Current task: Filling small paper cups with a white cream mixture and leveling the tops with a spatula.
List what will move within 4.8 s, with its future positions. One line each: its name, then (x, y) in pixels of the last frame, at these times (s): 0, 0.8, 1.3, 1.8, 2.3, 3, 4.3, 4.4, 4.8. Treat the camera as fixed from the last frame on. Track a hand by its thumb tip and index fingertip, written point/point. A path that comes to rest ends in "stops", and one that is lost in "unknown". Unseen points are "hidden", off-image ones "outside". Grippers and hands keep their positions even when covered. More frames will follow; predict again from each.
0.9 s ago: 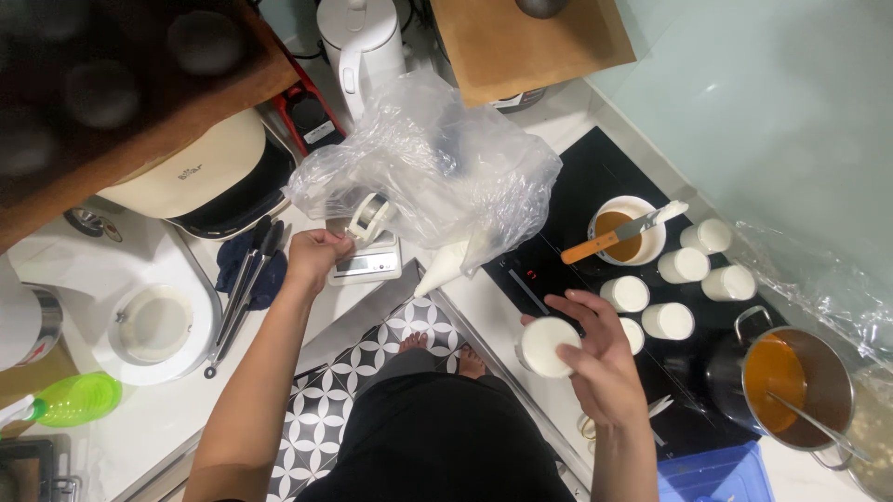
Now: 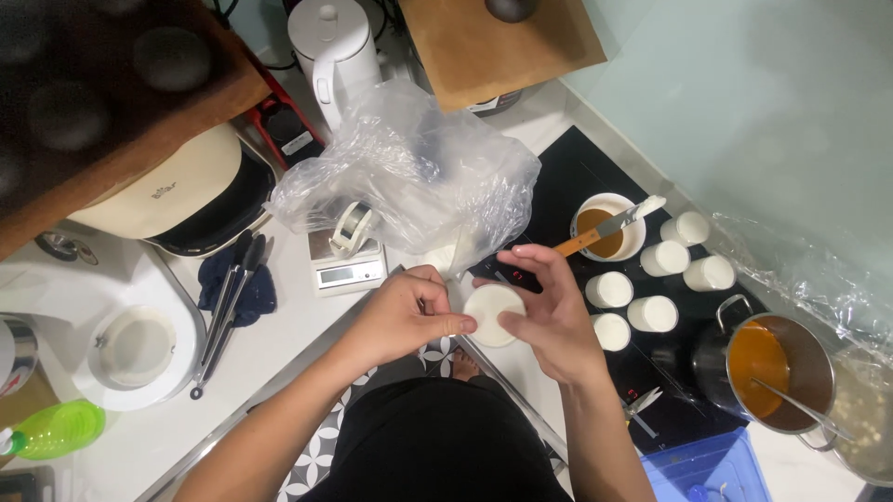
cup of white cream: (493, 315) (480, 338) (468, 317) (475, 307) (482, 321) (478, 324) (554, 392) (569, 390) (656, 343)
left hand: (472, 329)/(446, 326) (465, 393)/(489, 327) (470, 367)/(477, 319) (469, 346)/(464, 300) (352, 229)/(348, 235) (335, 256)/(332, 254) (529, 435)/(588, 372) (577, 434)/(596, 379) (670, 363)/(667, 319)
right hand: (502, 321)/(521, 251) (501, 324)/(461, 268) (513, 285)/(465, 268) (487, 311)/(479, 279) (491, 321)/(498, 285) (490, 323)/(492, 284) (563, 399)/(566, 363) (583, 398)/(587, 369) (681, 407)/(682, 431)

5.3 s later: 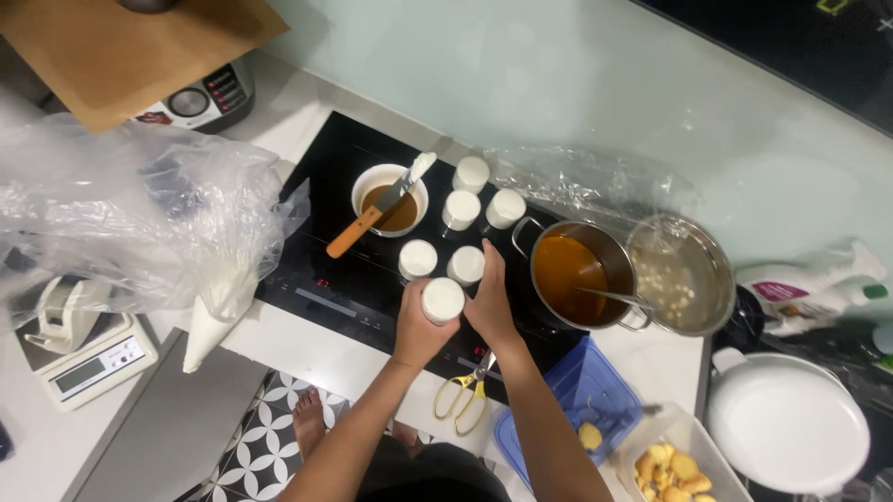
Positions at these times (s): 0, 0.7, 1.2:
cup of white cream: (442, 300) (357, 307) (350, 290)
cup of white cream: (466, 265) (424, 246) (434, 239)
left hand: (457, 309)/(432, 281) (378, 313)/(345, 289) (379, 295)/(346, 275)
right hand: (455, 285)/(487, 239) (398, 262)/(412, 221) (400, 261)/(427, 222)

